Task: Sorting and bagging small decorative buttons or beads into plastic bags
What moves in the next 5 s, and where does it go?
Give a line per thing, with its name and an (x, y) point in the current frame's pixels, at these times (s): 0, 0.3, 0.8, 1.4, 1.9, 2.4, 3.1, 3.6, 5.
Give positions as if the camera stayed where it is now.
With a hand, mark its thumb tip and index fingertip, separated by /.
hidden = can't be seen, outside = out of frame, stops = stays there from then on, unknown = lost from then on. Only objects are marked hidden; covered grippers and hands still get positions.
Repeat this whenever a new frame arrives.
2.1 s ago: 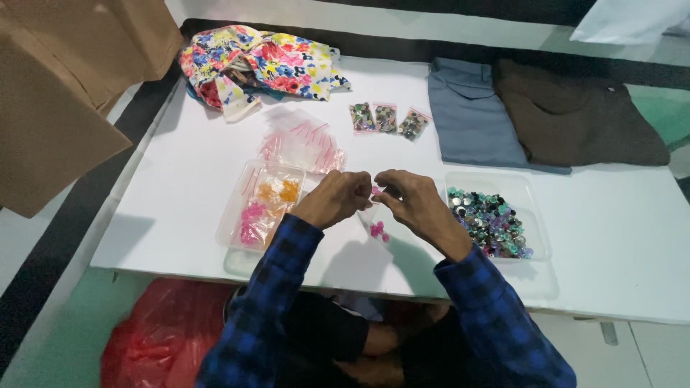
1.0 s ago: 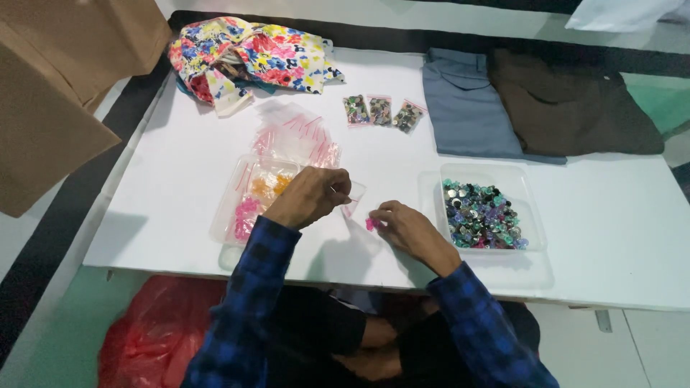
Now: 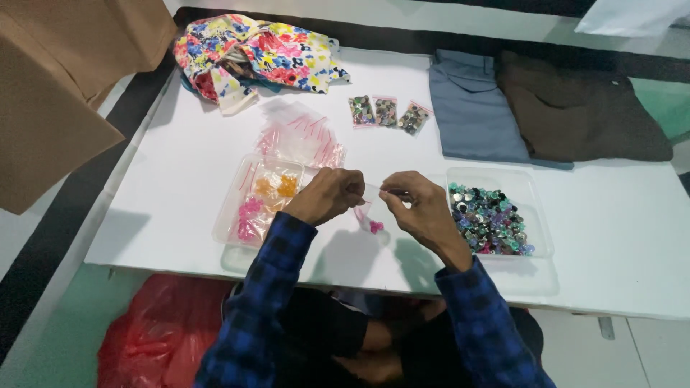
small clear zip bag: (364, 203) (362, 204) (352, 198) (357, 200) (366, 204) (376, 198) (377, 213) (376, 217) (382, 198)
pink buttons: (388, 194) (373, 191) hidden hidden hidden hidden hidden hidden hidden
pink buttons: (376, 226) (376, 226) (373, 230) (387, 199) (373, 191) hidden hidden hidden hidden
left hand: (358, 201)/(359, 199) (361, 203)/(360, 197) (345, 198)/(345, 195) (350, 202)/(350, 197) (364, 202)/(359, 199) (370, 203)/(367, 197) (374, 203)/(378, 183) (376, 209)/(376, 206) (373, 215)/(369, 205)
right hand: (385, 195)/(380, 186) (380, 190)/(368, 181) (373, 234)/(368, 221) (388, 206)/(385, 195) (375, 195)/(366, 178) (373, 211)/(389, 172) (388, 203)/(381, 198) (386, 207)/(379, 207) (399, 183)/(395, 179)

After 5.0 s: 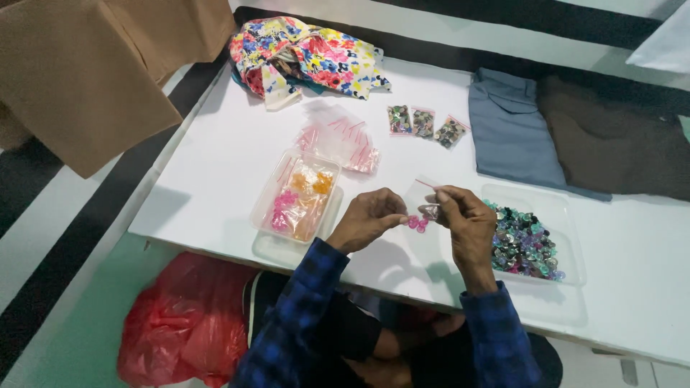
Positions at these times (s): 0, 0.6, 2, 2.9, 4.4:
small clear zip bag: (420, 205) (306, 184) hidden hidden hidden
left hand: (408, 220)/(405, 211) (308, 178)/(312, 170) (292, 193)/(296, 173) (297, 190)/(296, 186) (507, 233)/(509, 227)
right hand: (440, 192)/(436, 187) (333, 196)/(344, 181) (309, 220)/(314, 197) (314, 223)/(316, 196) (551, 231)/(531, 226)

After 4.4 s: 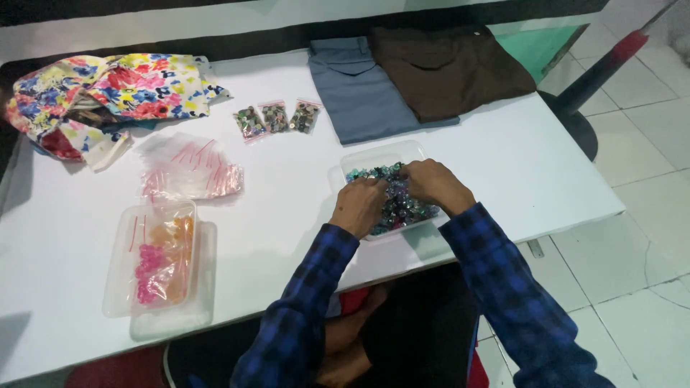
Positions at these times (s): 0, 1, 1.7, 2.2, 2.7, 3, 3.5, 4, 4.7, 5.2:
left hand: (383, 198)/(383, 191) (382, 198)/(384, 188) (386, 194)/(383, 180) (386, 189)/(385, 177) (377, 182)/(382, 173) (376, 183)/(379, 177) (380, 188)/(381, 189) (381, 186)/(382, 182) (379, 187)/(380, 179) (378, 181)/(375, 177)
right hand: (415, 181)/(401, 181) (391, 176)/(384, 171) (393, 179)/(388, 175) (391, 184)/(387, 183) (406, 183)/(393, 178) (390, 182)/(379, 176) (409, 178)/(406, 173) (396, 175)/(393, 174) (403, 175)/(396, 171) (387, 179)/(382, 173)

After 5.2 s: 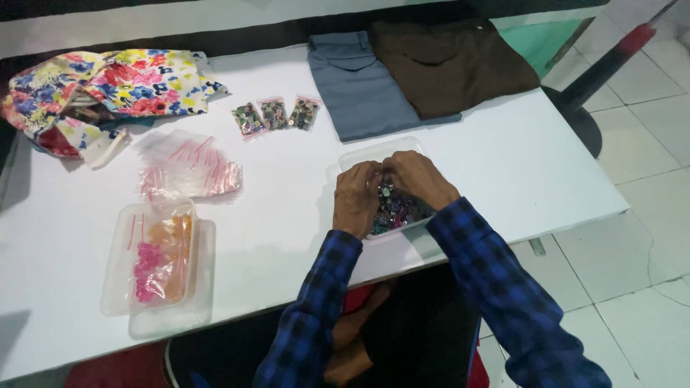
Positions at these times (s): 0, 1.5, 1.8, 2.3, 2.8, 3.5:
left hand: (381, 177)/(378, 173) (288, 230)/(283, 225) (290, 234)/(286, 226) (290, 236)/(284, 225) (353, 214)/(351, 203) (378, 194)/(392, 179)
right hand: (390, 174)/(385, 169) (289, 229)/(285, 215) (292, 234)/(291, 216) (291, 236)/(287, 216) (372, 212)/(368, 209) (410, 179)/(405, 174)

